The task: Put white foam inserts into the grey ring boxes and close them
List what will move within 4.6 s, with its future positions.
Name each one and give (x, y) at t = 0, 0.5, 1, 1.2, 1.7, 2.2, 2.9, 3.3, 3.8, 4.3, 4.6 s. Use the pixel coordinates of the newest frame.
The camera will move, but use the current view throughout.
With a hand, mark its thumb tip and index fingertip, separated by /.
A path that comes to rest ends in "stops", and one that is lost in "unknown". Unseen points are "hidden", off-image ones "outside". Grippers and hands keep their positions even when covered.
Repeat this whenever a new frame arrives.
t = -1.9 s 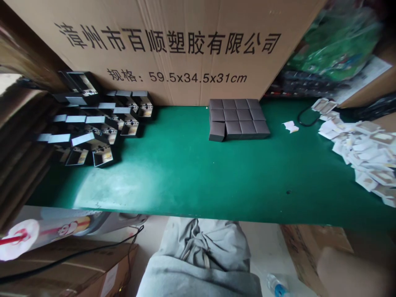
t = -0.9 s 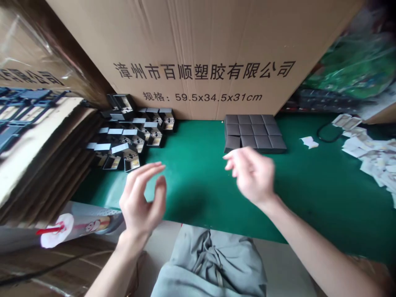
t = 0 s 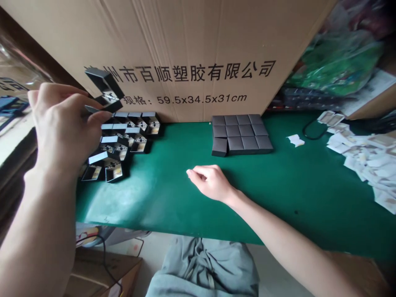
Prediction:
grey hinged ring box: (105, 92) (196, 119) (200, 130) (203, 132) (202, 135) (201, 150) (191, 143) (191, 143) (193, 150) (193, 147) (193, 144)
white foam insert: (296, 140) (296, 140) (296, 140) (296, 140) (296, 140) (296, 140) (296, 140) (290, 137) (288, 133) (186, 159) (191, 152)
left hand: (115, 120)/(102, 112) (198, 138)/(195, 139) (201, 145)/(198, 145) (205, 150)/(202, 149) (199, 153)/(205, 152) (191, 137)/(190, 130) (185, 129)/(188, 137) (186, 127)/(193, 135) (193, 132)/(190, 147) (190, 130)/(195, 142) (188, 129)/(196, 137)
right hand: (189, 173)/(200, 184) (206, 151)/(205, 157) (214, 152)/(210, 144) (211, 149)/(208, 153) (202, 148)/(204, 163) (205, 152)/(209, 169) (290, 131)/(291, 123) (278, 140)/(291, 129) (295, 134)/(295, 128) (197, 156)/(192, 151) (201, 150)/(198, 144)

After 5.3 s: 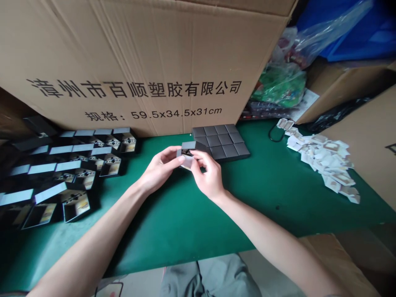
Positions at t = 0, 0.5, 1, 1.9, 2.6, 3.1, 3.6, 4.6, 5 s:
grey hinged ring box: (187, 153) (188, 154) (187, 155) (184, 158) (183, 157) (182, 159) (183, 158) (179, 156) (182, 158)
left hand: (184, 158)/(183, 150) (185, 160)/(184, 152) (189, 166)/(185, 153) (189, 166)/(186, 155) (188, 167)/(188, 155) (193, 170)/(188, 157) (188, 167)/(187, 156) (187, 167)/(185, 155) (189, 172)/(188, 157)
right hand: (195, 161)/(190, 154) (198, 159)/(193, 154) (195, 161)/(192, 157) (191, 164)/(185, 162) (190, 165)/(184, 163) (190, 166)/(184, 165) (191, 164)/(185, 163) (189, 167)/(184, 166) (184, 170)/(177, 162)

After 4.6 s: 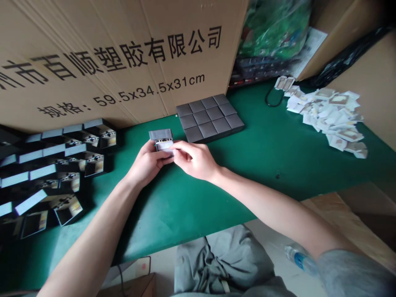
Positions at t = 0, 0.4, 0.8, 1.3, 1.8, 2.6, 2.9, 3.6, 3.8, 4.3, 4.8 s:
grey hinged ring box: (162, 142) (166, 144) (166, 144) (165, 144) (165, 144) (165, 144) (168, 143) (170, 143) (171, 143) (170, 145) (173, 147)
white foam insert: (165, 147) (166, 149) (165, 149) (165, 149) (165, 149) (165, 149) (167, 149) (168, 147) (169, 147) (168, 149) (172, 151)
left hand: (173, 152)/(170, 140) (176, 157)/(173, 141) (176, 158)/(173, 141) (176, 157)/(173, 141) (177, 156)/(174, 140) (176, 155)/(173, 141) (175, 154)/(174, 141) (176, 153)/(174, 138) (175, 154)/(173, 139) (175, 156)/(173, 142) (178, 157)/(177, 145)
right hand: (175, 152)/(169, 152) (170, 156)/(162, 149) (171, 157)/(163, 149) (174, 157)/(163, 148) (175, 157)/(164, 149) (176, 155)/(166, 147) (173, 156)/(166, 147) (175, 157)/(168, 145) (175, 156)/(169, 145) (178, 160)/(168, 146) (173, 165)/(166, 148)

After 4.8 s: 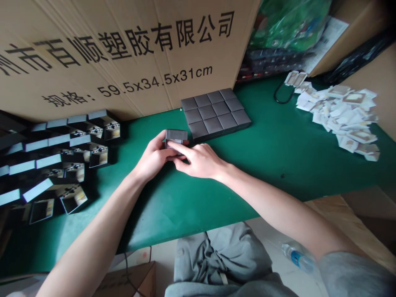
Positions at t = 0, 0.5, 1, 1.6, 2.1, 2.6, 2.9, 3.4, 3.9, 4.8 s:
left hand: (181, 152)/(181, 139) (179, 152)/(180, 139) (180, 151)/(178, 136) (179, 152)/(178, 139) (177, 149)/(178, 132) (177, 138)/(180, 136) (170, 131)/(184, 131) (175, 140)/(179, 130) (184, 148)/(185, 132) (184, 147)/(182, 140)
right hand: (176, 159)/(169, 142) (179, 158)/(170, 141) (180, 154)/(172, 140) (182, 153)/(173, 143) (178, 150)/(174, 141) (183, 147)/(180, 150) (181, 149)/(179, 149) (183, 143)/(183, 146) (182, 143)/(179, 135) (183, 141)/(180, 140)

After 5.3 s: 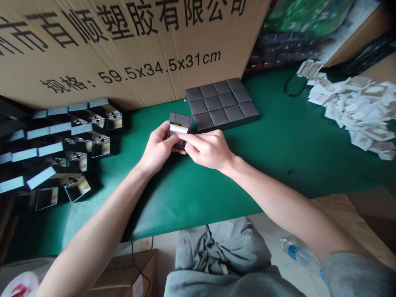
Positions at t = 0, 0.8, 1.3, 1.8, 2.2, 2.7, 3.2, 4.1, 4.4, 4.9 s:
left hand: (184, 137)/(183, 132) (184, 138)/(184, 131) (185, 140)/(192, 132) (181, 141)/(190, 135) (186, 136)/(183, 124) (185, 138)/(177, 128) (184, 137)/(177, 126) stops
right hand: (188, 140)/(180, 138) (189, 139)/(177, 128) (186, 139)/(180, 127) (184, 140)/(180, 128) (190, 141)/(178, 124) (192, 141)/(176, 126) (192, 142)/(176, 124) (190, 144)/(181, 124) stops

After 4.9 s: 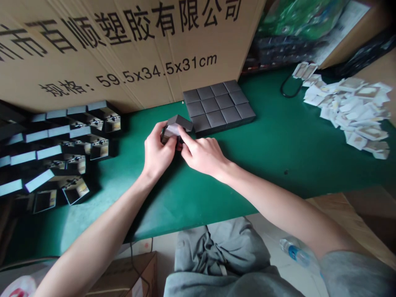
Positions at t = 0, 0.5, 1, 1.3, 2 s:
left hand: (175, 138)/(174, 126) (172, 137)/(172, 126) (170, 134)/(173, 122) stops

